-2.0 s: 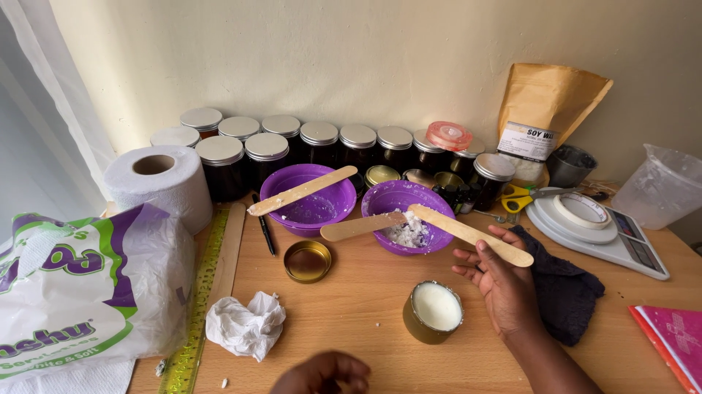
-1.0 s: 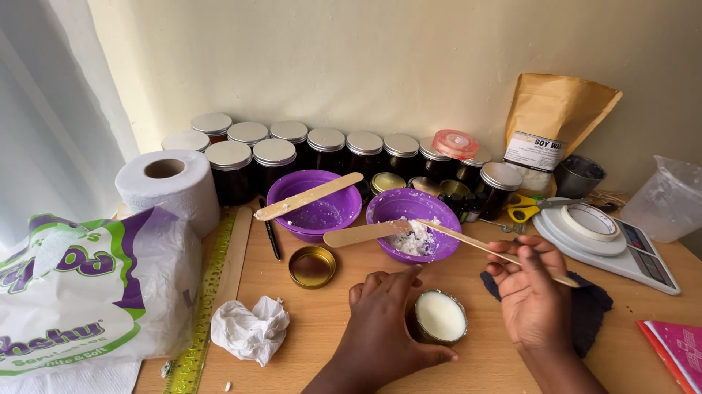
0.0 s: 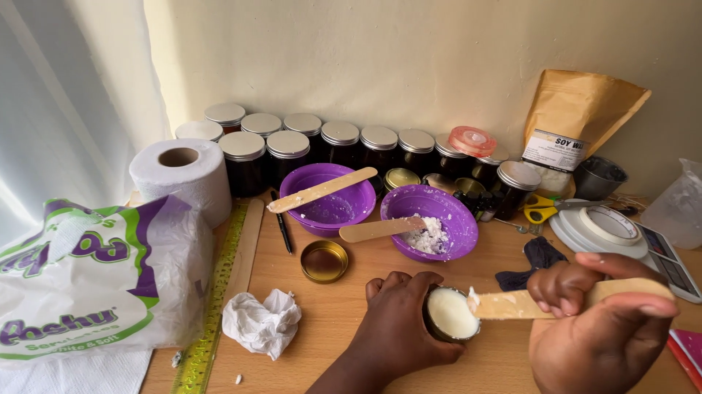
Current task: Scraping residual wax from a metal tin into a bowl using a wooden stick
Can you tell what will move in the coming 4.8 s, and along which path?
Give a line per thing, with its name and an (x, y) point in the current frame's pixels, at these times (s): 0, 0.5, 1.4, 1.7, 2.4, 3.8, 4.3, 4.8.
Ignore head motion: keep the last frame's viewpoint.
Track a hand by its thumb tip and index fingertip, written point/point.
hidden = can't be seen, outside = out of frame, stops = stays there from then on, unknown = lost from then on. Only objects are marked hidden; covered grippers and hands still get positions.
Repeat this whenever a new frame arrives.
wooden scraping stick: (565, 301) (563, 297) (551, 294) (555, 292) (554, 290) (556, 286) (543, 289) (542, 315)
left hand: (463, 352)/(442, 283) (460, 354)/(445, 291) (460, 356)/(449, 295) (461, 357)/(449, 295) (462, 356)/(450, 294) (464, 357)/(449, 294) (463, 358)/(444, 296) (463, 359)/(445, 289)
right hand: (667, 303)/(591, 267) (672, 286)/(608, 278) (628, 278)/(572, 275) (635, 270)/(574, 269) (636, 267)/(580, 265) (650, 260)/(591, 261) (628, 261)/(573, 269) (629, 317)/(581, 309)

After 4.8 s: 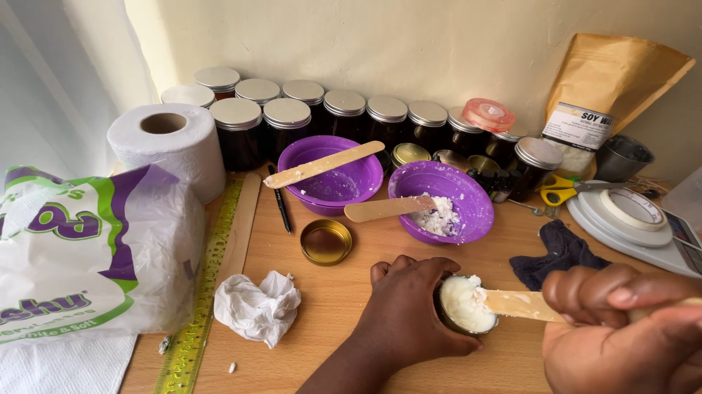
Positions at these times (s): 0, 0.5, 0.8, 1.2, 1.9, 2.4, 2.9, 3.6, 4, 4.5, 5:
wooden scraping stick: (587, 310) (583, 324) (581, 307) (571, 306) (580, 276) (588, 283) (602, 298) (589, 289) (594, 284) (622, 303) (610, 299)
left hand: (479, 351)/(458, 275) (478, 352)/(459, 283) (478, 351)/(459, 285) (476, 350)/(459, 287) (479, 352)/(464, 289) (482, 357)/(462, 265) (473, 347)/(466, 266) (477, 354)/(469, 291) (476, 358)/(476, 285) (478, 359)/(467, 286) (480, 361)/(469, 285)
right hand: outside/(631, 304) (691, 370)/(605, 323) outside/(626, 307) (664, 313)/(589, 298) outside/(619, 255) outside/(624, 264) outside/(641, 286) outside/(617, 268) outside/(634, 262) outside/(653, 290) outside/(625, 279)

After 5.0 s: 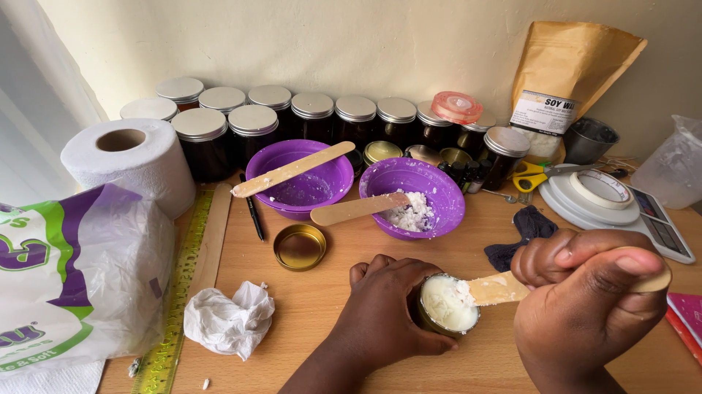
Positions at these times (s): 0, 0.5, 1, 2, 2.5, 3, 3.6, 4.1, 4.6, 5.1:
wooden scraping stick: (559, 285) (548, 282) (550, 274) (556, 258) (554, 256) (543, 262) (562, 270) (579, 287) (584, 272) (546, 264)
left hand: (454, 354)/(442, 279) (451, 354)/(443, 281) (453, 354)/(442, 281) (455, 352)/(443, 281) (454, 353)/(444, 281) (453, 353)/(447, 283) (450, 357)/(440, 254) (454, 350)/(441, 284) stops
right hand: (651, 257)/(575, 264) (621, 253)/(554, 267) (630, 237)/(563, 252) (651, 211)/(580, 231) (658, 203)/(587, 226) (637, 209)/(578, 231) (677, 227)/(599, 244) (692, 274)/(616, 278) (701, 245)/(617, 249) (645, 216)/(579, 238)

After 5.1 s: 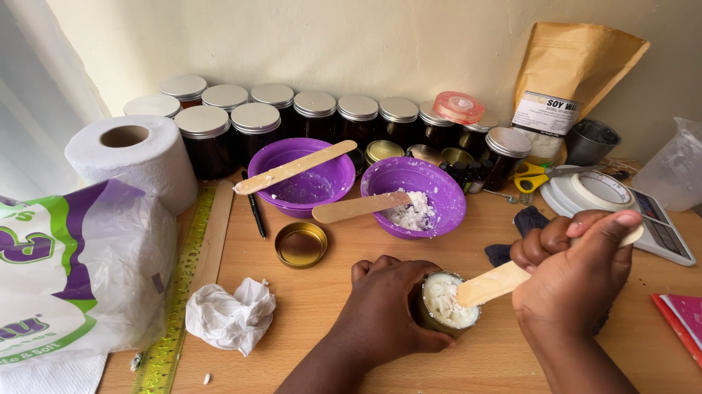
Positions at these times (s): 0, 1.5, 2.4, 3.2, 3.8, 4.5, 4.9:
wooden scraping stick: (545, 264) (550, 266) (581, 288) (554, 267) (582, 293) (557, 284) (553, 264)
left hand: (450, 350)/(444, 280) (454, 354)/(441, 282) (454, 351)/(438, 277) (453, 353)/(441, 278) (456, 359)/(438, 263) (450, 352)/(443, 276) (451, 352)/(442, 278)
right hand: (644, 217)/(579, 238) (654, 223)/(585, 241) (695, 289)/(611, 274) (659, 231)/(586, 246) (692, 294)/(606, 278) (653, 279)/(576, 273) (662, 234)/(586, 244)

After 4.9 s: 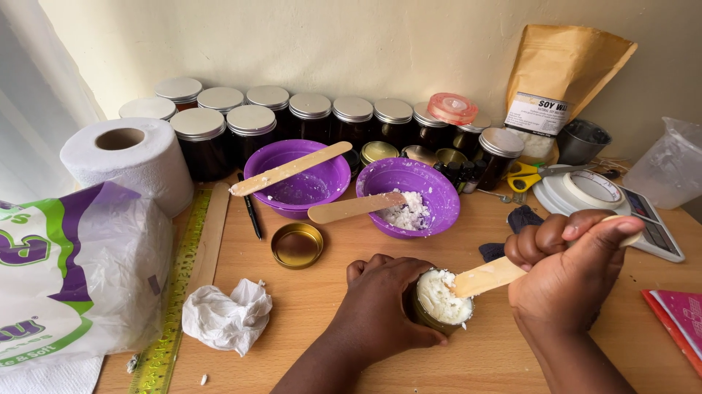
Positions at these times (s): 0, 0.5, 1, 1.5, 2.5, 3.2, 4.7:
wooden scraping stick: (542, 260) (550, 265) (566, 286) (544, 265) (565, 280) (536, 255) (530, 219)
left hand: (444, 349)/(436, 276) (432, 339)/(433, 251) (448, 346)/(440, 274) (448, 349)/(441, 275) (449, 349)/(440, 275) (449, 349)/(440, 282) (397, 178)/(445, 161)
right hand: (644, 229)/(574, 241) (654, 236)/(581, 247) (657, 287)/(582, 277) (634, 241)/(564, 245) (655, 279)/(587, 272) (628, 220)/(560, 231) (554, 228)/(549, 226)

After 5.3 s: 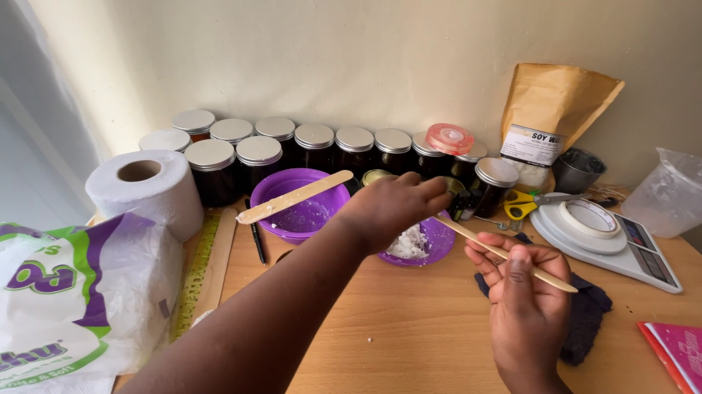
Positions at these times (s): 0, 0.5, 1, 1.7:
left hand: (387, 216)/(443, 202) (386, 214)/(448, 199) (390, 213)/(446, 204) (395, 204)/(448, 196)
right hand: (522, 255)/(516, 253) (529, 247)/(515, 247) (516, 255)/(505, 254) (540, 254)/(530, 253)

